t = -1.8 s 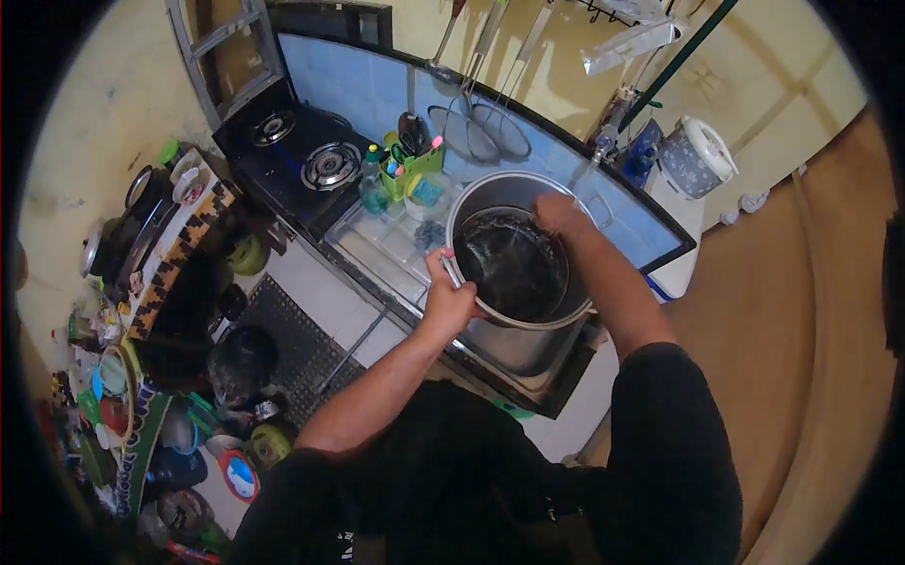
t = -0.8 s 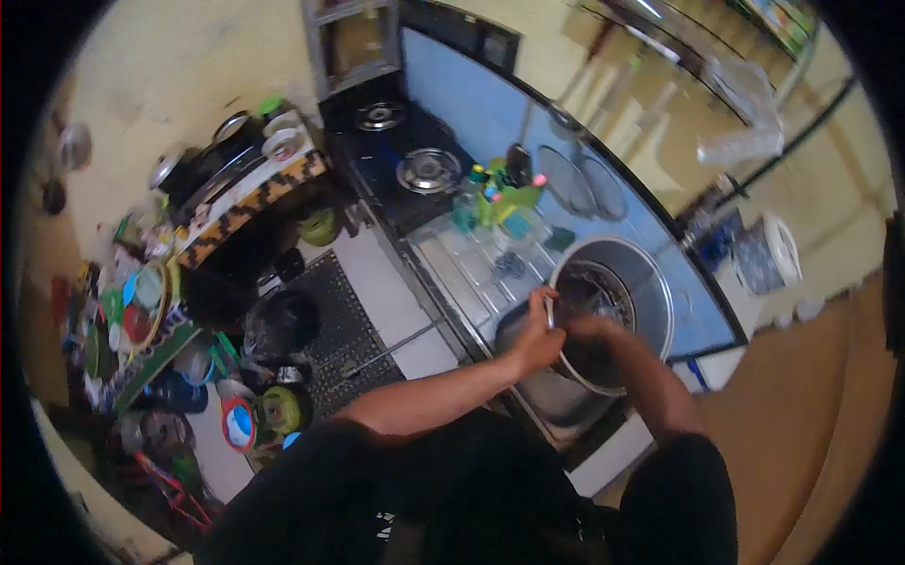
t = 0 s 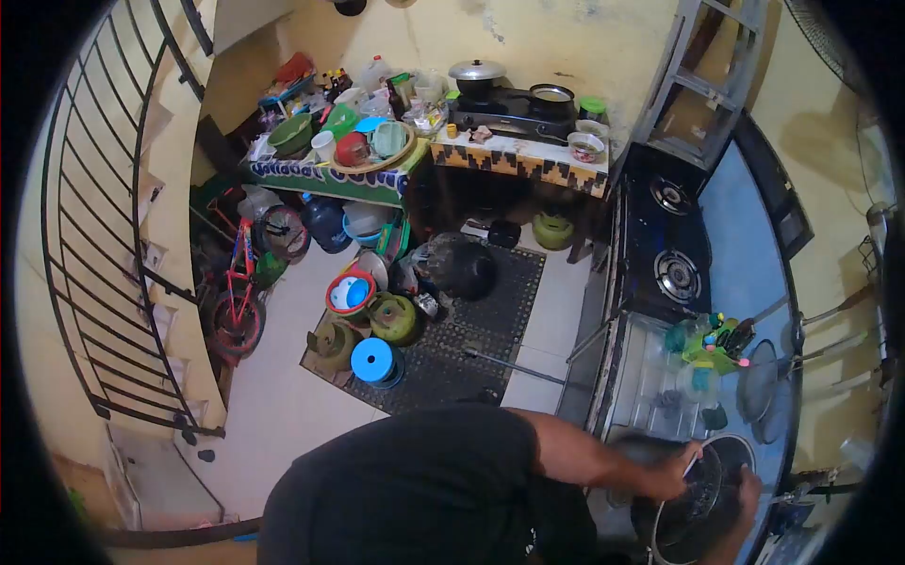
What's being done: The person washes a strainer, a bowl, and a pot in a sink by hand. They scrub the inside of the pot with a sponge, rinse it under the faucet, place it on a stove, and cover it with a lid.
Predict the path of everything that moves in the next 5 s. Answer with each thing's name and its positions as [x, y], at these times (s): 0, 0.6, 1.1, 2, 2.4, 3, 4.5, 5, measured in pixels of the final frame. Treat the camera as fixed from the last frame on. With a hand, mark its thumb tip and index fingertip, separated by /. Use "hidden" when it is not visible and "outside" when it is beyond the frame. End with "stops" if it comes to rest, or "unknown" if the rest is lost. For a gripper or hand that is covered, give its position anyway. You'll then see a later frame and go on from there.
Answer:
right hand: [742, 465]/[738, 466] [700, 513]/[702, 513] [654, 505]/[655, 504] [712, 454]/[711, 452] [666, 500]/[675, 492] [641, 519]/[640, 527] [747, 535]/[751, 538] [808, 507]/[817, 504]

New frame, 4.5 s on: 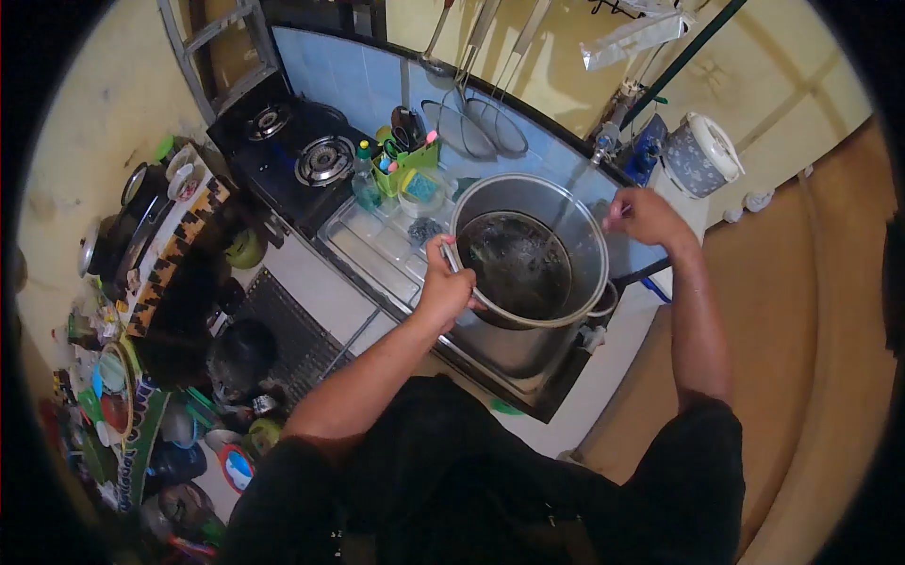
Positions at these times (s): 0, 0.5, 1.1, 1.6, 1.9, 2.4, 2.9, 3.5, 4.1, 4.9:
large metal pot: [529, 251] [523, 256] [521, 258] [517, 256] [515, 255] [515, 253] [519, 253] [518, 254] [475, 260] [231, 207]
left hand: [473, 272]/[455, 237] [469, 275]/[450, 241] [465, 278]/[448, 244] [463, 277]/[445, 244] [462, 277]/[444, 243] [463, 277]/[446, 242] [461, 280]/[446, 244] [459, 281]/[444, 243] [401, 290]/[384, 250] [154, 213]/[168, 209]
right hand: [609, 222]/[618, 218] [630, 140]/[638, 127] [610, 141]/[612, 112] [608, 143]/[607, 132] [607, 143]/[609, 134] [605, 143]/[610, 138] [606, 145]/[609, 139] [600, 141]/[608, 139] [580, 203]/[577, 213] [305, 128]/[309, 148]

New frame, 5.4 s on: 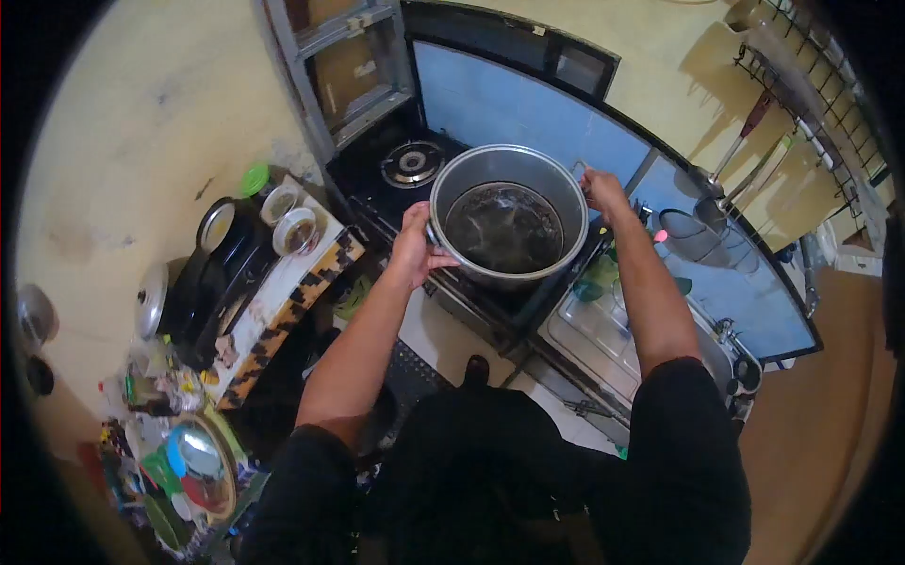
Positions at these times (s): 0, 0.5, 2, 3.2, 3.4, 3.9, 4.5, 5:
large metal pot: [508, 213] [517, 183] [490, 191] stops
round perforated metal steamer plate: hidden hidden hidden [313, 508] [313, 508] [312, 503] [294, 514] [250, 436]
left hand: [426, 204]/[433, 201] [454, 171]/[461, 172] [465, 296]/[468, 294] [380, 461]/[381, 457] [345, 481]/[351, 482] [322, 493]/[326, 503] [303, 517]/[304, 522] [269, 475]/[265, 469]
right hand: [584, 164]/[580, 178] [596, 169]/[590, 176] [554, 317]/[557, 318] [348, 343]/[350, 338] [313, 369]/[317, 363] [379, 353]/[382, 349] [354, 384]/[359, 379] [259, 435]/[256, 418]

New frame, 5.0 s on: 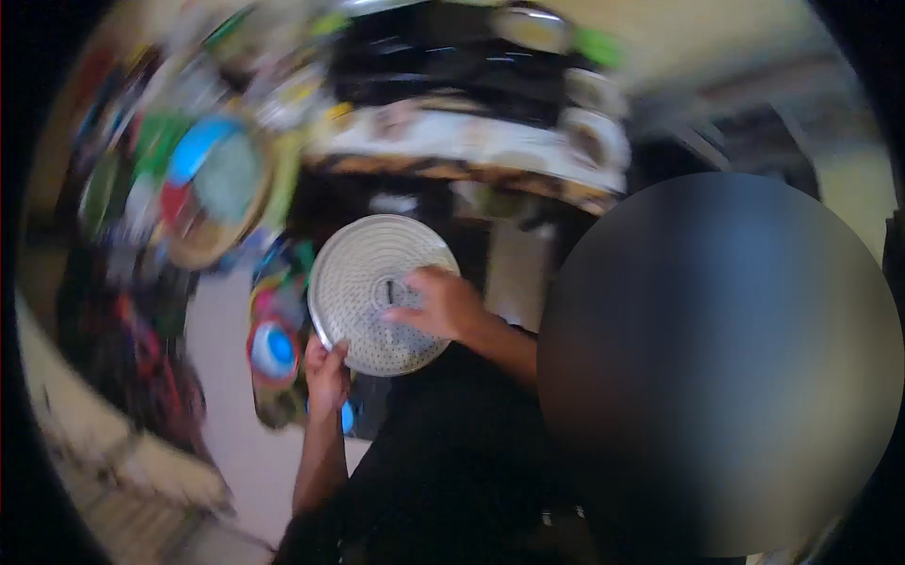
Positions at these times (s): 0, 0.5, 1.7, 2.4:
round perforated metal steamer plate: [385, 295] [758, 334] [713, 352] hidden
left hand: [344, 341]/[338, 324] [703, 366]/[699, 348] [456, 364]/[455, 366] [438, 457]/[429, 449]
right hand: [403, 308]/[412, 279] [742, 329]/[745, 325] [693, 350]/[703, 334] [738, 329]/[749, 316]

